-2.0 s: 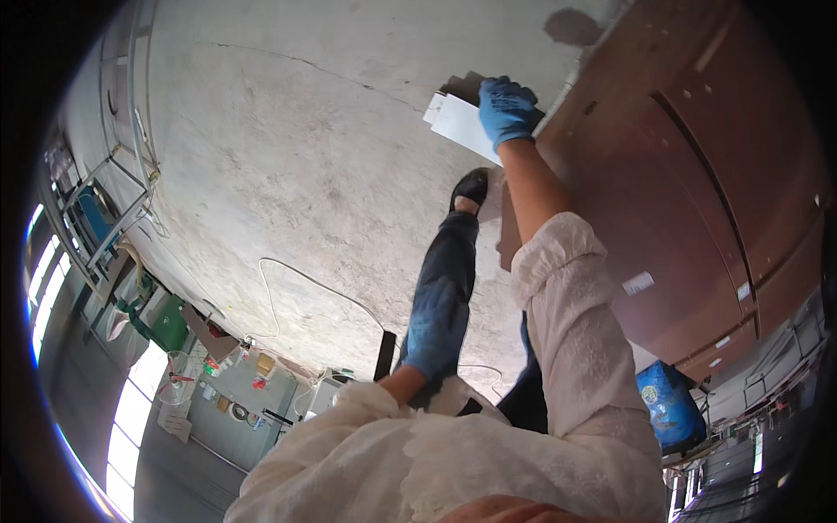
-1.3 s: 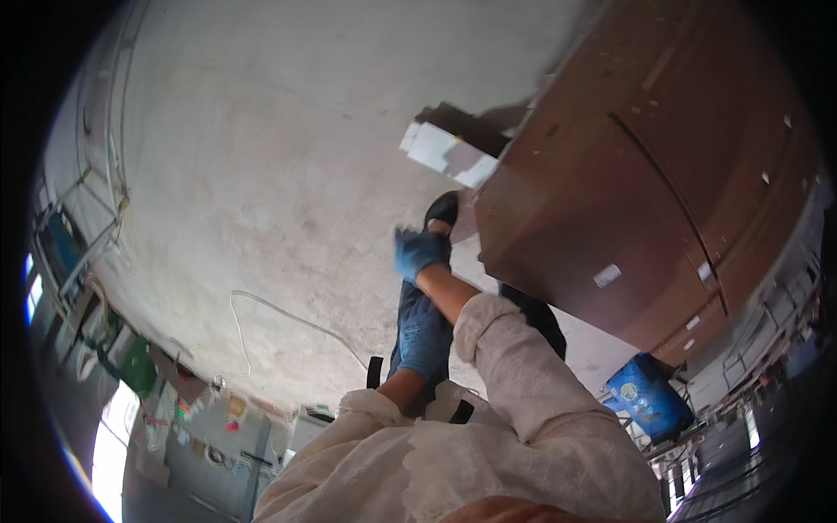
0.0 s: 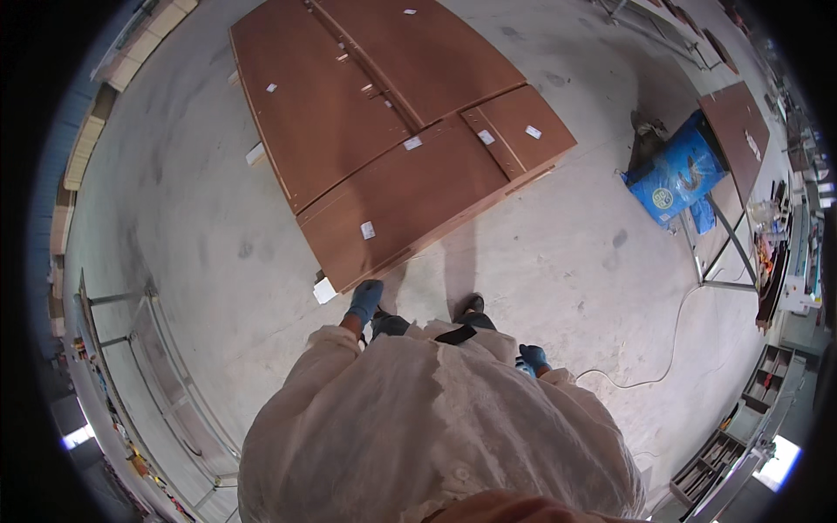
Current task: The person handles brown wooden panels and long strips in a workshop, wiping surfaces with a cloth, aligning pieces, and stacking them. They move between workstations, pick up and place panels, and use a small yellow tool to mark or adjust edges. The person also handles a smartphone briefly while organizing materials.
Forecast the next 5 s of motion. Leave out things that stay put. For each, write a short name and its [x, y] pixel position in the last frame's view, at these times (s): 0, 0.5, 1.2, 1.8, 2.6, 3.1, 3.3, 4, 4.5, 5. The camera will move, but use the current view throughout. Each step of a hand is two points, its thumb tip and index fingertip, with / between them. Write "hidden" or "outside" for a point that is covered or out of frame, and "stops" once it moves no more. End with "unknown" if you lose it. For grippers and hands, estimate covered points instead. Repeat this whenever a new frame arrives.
short brown wooden strip with holes and label: hidden hidden hidden [759, 281] [759, 281] [761, 271] [761, 272] [791, 258] [712, 161] [630, 153]
left hand: [380, 282]/[381, 288] [421, 248]/[413, 252] [578, 181]/[574, 186] [634, 175]/[631, 177] [665, 231]/[664, 231] [682, 227]/[676, 227] [678, 239]/[675, 239] [699, 226]/[694, 225] [733, 181]/[726, 173] [657, 157]/[642, 152]
right hand: [515, 347]/[516, 352] [564, 302]/[559, 308] [639, 317]/[632, 319] [731, 288]/[727, 288] [763, 269]/[766, 275] [764, 268]/[767, 275] [765, 269]/[767, 275] [787, 258]/[794, 263] [737, 190]/[743, 175] [653, 133]/[648, 132]

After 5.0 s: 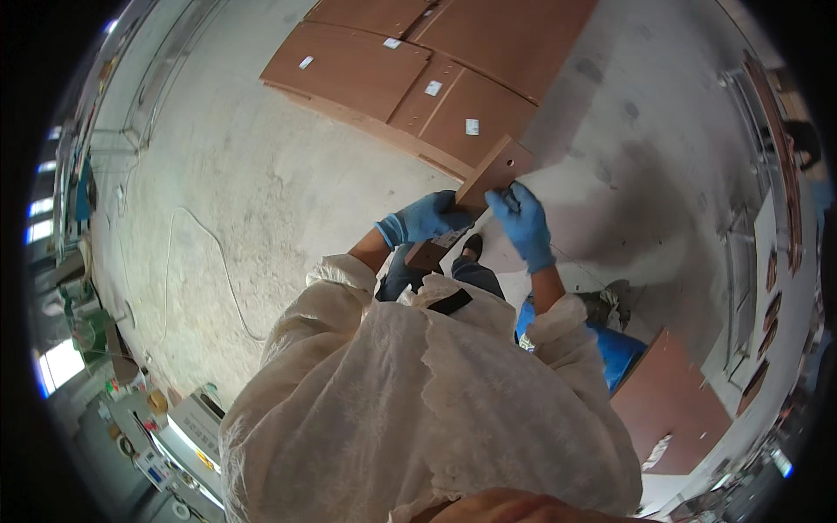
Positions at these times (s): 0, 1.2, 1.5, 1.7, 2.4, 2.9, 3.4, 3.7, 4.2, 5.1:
short brown wooden strip with holes and label: [468, 203] [426, 117] [429, 124] [428, 128] [423, 120] [425, 121] [423, 120] [423, 122] [424, 120] [406, 167]
left hand: [466, 227]/[468, 210] [393, 129]/[397, 133] [394, 135]/[396, 141] [395, 143]/[398, 147] [399, 142]/[398, 142] [401, 144]/[399, 146] [399, 144]/[394, 145] [399, 145]/[396, 147] [394, 133]/[396, 142] [351, 139]/[354, 138]
right hand: [490, 198]/[497, 199] [430, 86]/[433, 93] [437, 84]/[442, 89] [432, 84]/[437, 76] [437, 82]/[437, 72] [437, 83]/[438, 74] [437, 81]/[438, 72] [437, 83]/[438, 74] [433, 81]/[439, 74] [445, 151]/[446, 155]

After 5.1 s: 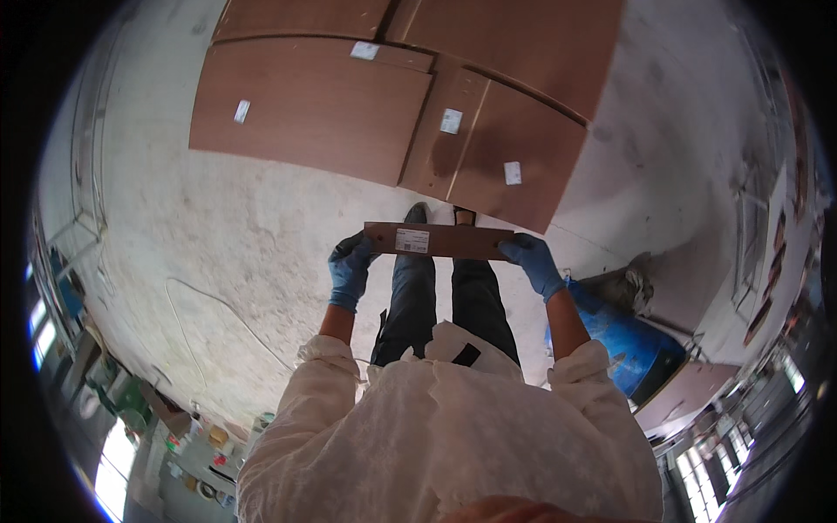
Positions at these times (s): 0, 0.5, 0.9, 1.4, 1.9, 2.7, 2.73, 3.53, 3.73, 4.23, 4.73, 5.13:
short brown wooden strip with holes and label: [438, 242] [481, 305] [546, 388] [533, 439] [533, 476] [560, 487] [564, 490] hidden hidden hidden hidden hidden
left hand: [364, 243]/[365, 234] [446, 228]/[450, 220] [580, 350]/[581, 341] [588, 357]/[584, 351] [598, 366]/[595, 359] [558, 361]/[557, 356] [559, 360]/[557, 355] [542, 285]/[537, 286] [568, 284]/[564, 287] [638, 246]/[634, 250] [685, 165]/[682, 167] [715, 172]/[712, 172]
right hand: [498, 247]/[497, 246] [502, 350]/[494, 342] [527, 417]/[525, 405] [505, 452]/[506, 444] [514, 473]/[517, 470] [549, 489]/[550, 485] [552, 492]/[554, 488] [606, 406]/[604, 397] [639, 376]/[638, 365] [691, 318]/[685, 319] [737, 287]/[730, 286] [732, 284]/[724, 287]

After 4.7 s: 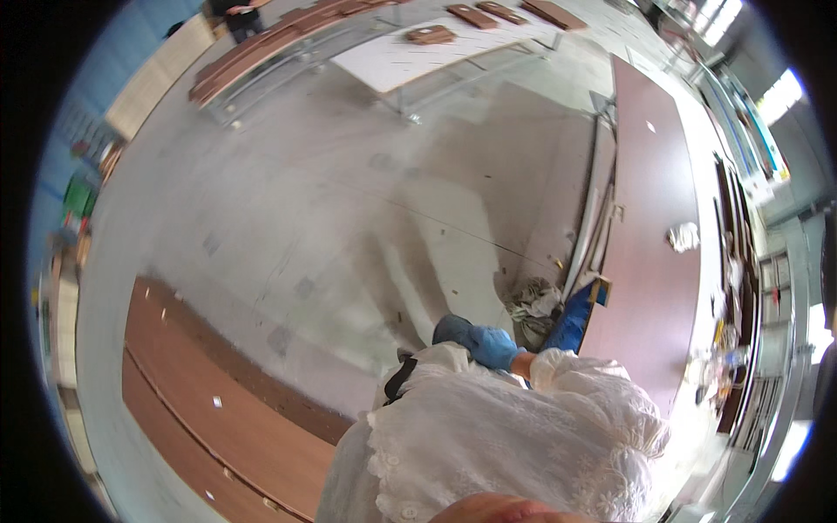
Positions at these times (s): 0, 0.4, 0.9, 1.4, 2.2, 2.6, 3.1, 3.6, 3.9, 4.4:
white cloth: [684, 237] [684, 237] [684, 237] [684, 237] [706, 242] stops
large brown wooden panel with notches: [650, 229] [650, 229] [650, 229] [650, 229] [650, 229] [646, 175] [635, 169] [640, 179] [641, 188] [627, 196]
left hand: [362, 396]/[365, 402] [359, 332]/[360, 338] [386, 246]/[385, 253] [448, 149]/[445, 155] [588, 128]/[577, 135] [608, 106]/[603, 122] [596, 103]/[589, 119] [593, 105]/[591, 121] [601, 110]/[596, 127] unknown
right hand: [464, 343]/[469, 339] [484, 276]/[492, 282] [557, 224]/[558, 227] [629, 218]/[641, 222] [697, 240]/[705, 249] [691, 222]/[696, 231] [684, 221]/[686, 233] [692, 227]/[686, 244] [692, 222]/[688, 241] [691, 218]/[686, 239]

